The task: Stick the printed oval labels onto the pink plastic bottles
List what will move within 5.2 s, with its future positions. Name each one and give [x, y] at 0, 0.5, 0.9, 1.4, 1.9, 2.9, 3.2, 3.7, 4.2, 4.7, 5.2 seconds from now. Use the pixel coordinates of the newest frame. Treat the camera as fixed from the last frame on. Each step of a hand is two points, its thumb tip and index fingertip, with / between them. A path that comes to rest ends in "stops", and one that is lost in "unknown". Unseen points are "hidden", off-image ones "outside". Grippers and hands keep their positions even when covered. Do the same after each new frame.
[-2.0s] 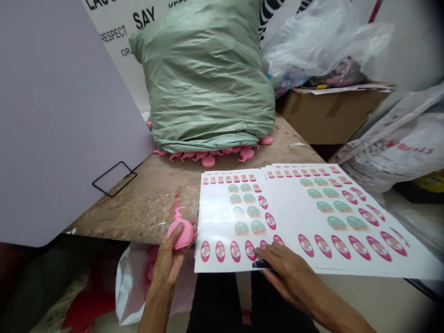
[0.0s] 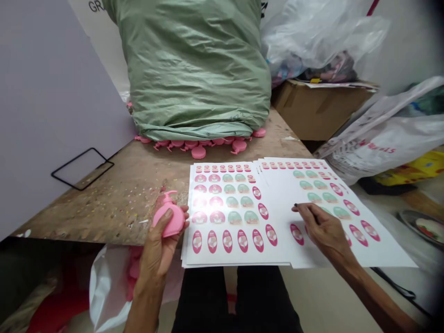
pink plastic bottle: [169, 219] [176, 227] [177, 227] [180, 228] [203, 226] [202, 226] [199, 227] [211, 229] stops
small black blade tool: [297, 209] [293, 218] [289, 220] [286, 221] [230, 209] [230, 214] [246, 200] [235, 220] stops
pink oval label: [217, 217] [217, 217] [217, 217] [217, 217] [217, 217] [217, 217] [226, 205] [214, 228] stops
left hand: [175, 210]/[174, 201] [180, 219]/[182, 211] [182, 220]/[184, 215] [185, 221]/[186, 213] [206, 216]/[206, 211] [204, 214]/[206, 211] [197, 214]/[204, 211] [195, 213]/[214, 211] [196, 213]/[216, 210] [194, 213]/[215, 210] [191, 212]/[215, 209]
right hand: [299, 205]/[294, 209] [288, 214]/[286, 218] [285, 218]/[283, 218] [284, 218]/[282, 217] [229, 208]/[230, 210] [224, 213]/[229, 215] [234, 203]/[237, 203] [225, 221]/[220, 217] stops

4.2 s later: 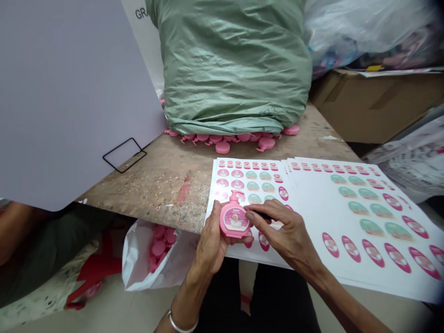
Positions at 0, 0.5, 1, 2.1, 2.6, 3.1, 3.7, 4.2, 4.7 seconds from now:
pink plastic bottle: [266, 142] [266, 142] [266, 142] [267, 141] [216, 198] [218, 187] [220, 188] [223, 192] [231, 198]
small black blade tool: [259, 216] [257, 216] [258, 214] [259, 148] [233, 168] [233, 204] [234, 206] [253, 187] [253, 194]
pink oval label: [220, 209] [220, 209] [220, 209] [220, 209] [220, 209] [220, 209] [219, 208] [231, 189] [231, 196]
right hand: [248, 213]/[244, 210] [246, 214]/[242, 210] [247, 213]/[244, 210] [259, 148]/[259, 146] [226, 168]/[234, 183] [232, 204]/[233, 206] [227, 206]/[232, 208] [244, 186]/[240, 182] [241, 192]/[238, 188]

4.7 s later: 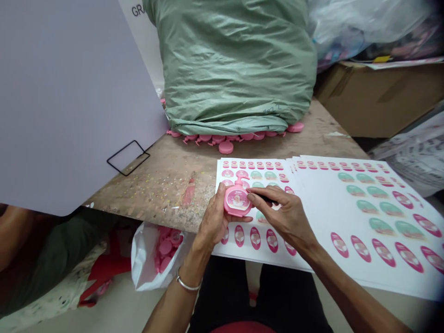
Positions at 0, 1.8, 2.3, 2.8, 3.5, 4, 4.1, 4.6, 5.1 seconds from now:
pink plastic bottle: [226, 147] [225, 147] [222, 204] [215, 202] [231, 202] [230, 202] [229, 201] [236, 202] [235, 202]
small black blade tool: [261, 197] hidden [226, 193] [241, 194] [258, 194] [258, 194] [269, 190] [262, 198] [259, 196]
right hand: [249, 196]/[246, 191] [220, 150]/[229, 145] [222, 212]/[225, 186] [252, 168]/[251, 167] [257, 193]/[256, 197] [251, 192]/[258, 194] [256, 189]/[261, 191] [247, 196]/[243, 194] [246, 196]/[243, 193]

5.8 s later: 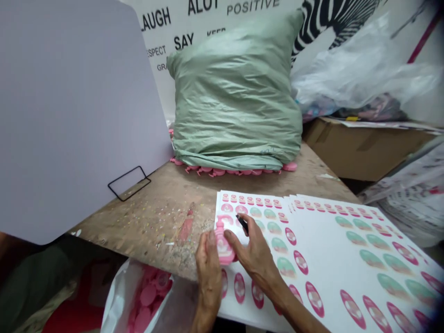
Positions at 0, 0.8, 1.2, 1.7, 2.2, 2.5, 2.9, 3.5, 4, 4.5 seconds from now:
pink plastic bottle: [224, 246] [179, 228] stops
pink plastic bottle: hidden hidden [237, 234] [214, 247] [214, 246] [214, 247] [214, 246] [215, 248] [215, 246] [228, 253]
small black blade tool: [243, 223] [257, 219] [266, 216] [241, 230] [239, 230] [239, 230] [237, 230] [239, 227] [253, 238] [254, 252]
pink oval label: [223, 246] [178, 225] [180, 230] stops
pink oval label: [227, 234] [227, 234] [227, 234] [227, 234] [227, 234] [227, 234] [227, 234] [226, 233] [229, 240] [229, 252]
left hand: [209, 233]/[215, 231] [173, 225]/[168, 217] [235, 247]/[229, 225] [215, 235]/[217, 232] [215, 233]/[218, 234] [214, 234]/[219, 235] [214, 234]/[219, 238] [215, 236]/[219, 237] [203, 233]/[215, 229] [211, 240]/[225, 234]

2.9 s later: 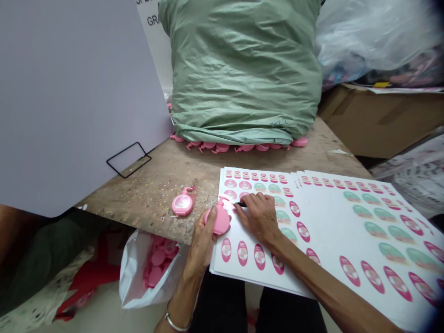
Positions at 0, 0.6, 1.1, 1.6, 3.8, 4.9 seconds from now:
pink plastic bottle: [218, 219] [218, 220] [219, 216] [229, 220] [196, 205] [187, 194]
small black blade tool: [241, 204] [243, 201] [259, 211] [261, 224] hidden [261, 188]
pink oval label: [230, 208] [229, 208] [233, 212] [232, 222] [197, 202] [188, 193]
left hand: [218, 208]/[223, 212] [219, 210]/[223, 211] [207, 207]/[219, 203] [216, 213]/[229, 208] [194, 195]/[186, 186] [246, 203]/[249, 199]
right hand: [238, 203]/[242, 204] [232, 201]/[240, 202] [246, 207]/[241, 205] [248, 221]/[242, 216] unknown

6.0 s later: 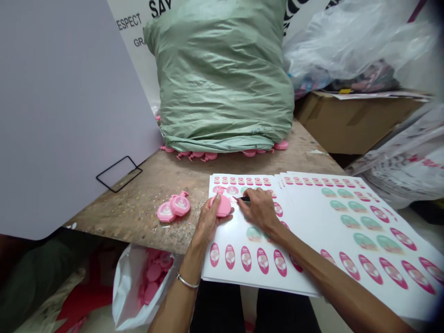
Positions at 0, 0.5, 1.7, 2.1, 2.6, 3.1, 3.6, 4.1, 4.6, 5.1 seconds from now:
pink plastic bottle: [221, 205] [223, 207] [227, 210] [228, 211] [188, 207] [180, 207] stops
pink plastic bottle: [250, 153] [250, 153] [250, 153] [250, 153] [251, 152] [239, 166] [204, 210] [209, 208] [214, 212] [214, 215]
small black blade tool: [243, 199] [254, 198] [251, 205] [238, 194] [235, 193] [233, 191] [231, 190] [230, 196] [227, 191] [233, 181]
pink oval label: [233, 202] [231, 203] [227, 210] [228, 210] [188, 205] [180, 205] stops
pink oval label: [218, 200] [218, 200] [218, 200] [218, 200] [218, 200] [218, 200] [218, 200] [218, 200] [218, 196] [215, 176]
left hand: [222, 194]/[224, 198] [212, 194]/[226, 194] [212, 195]/[229, 193] [215, 202]/[222, 204] [185, 199]/[182, 199] [205, 192]/[205, 190] [208, 199]/[207, 195] [211, 201]/[210, 200] [217, 206]/[216, 203] [223, 211]/[219, 204]
right hand: [239, 199]/[244, 199] [242, 198]/[239, 194] [237, 205]/[233, 201] [226, 204]/[238, 182] [248, 154]/[253, 154] [237, 166]/[247, 171] [231, 187]/[231, 191] [229, 196]/[229, 198] [221, 194]/[227, 195] [220, 173]/[229, 181]

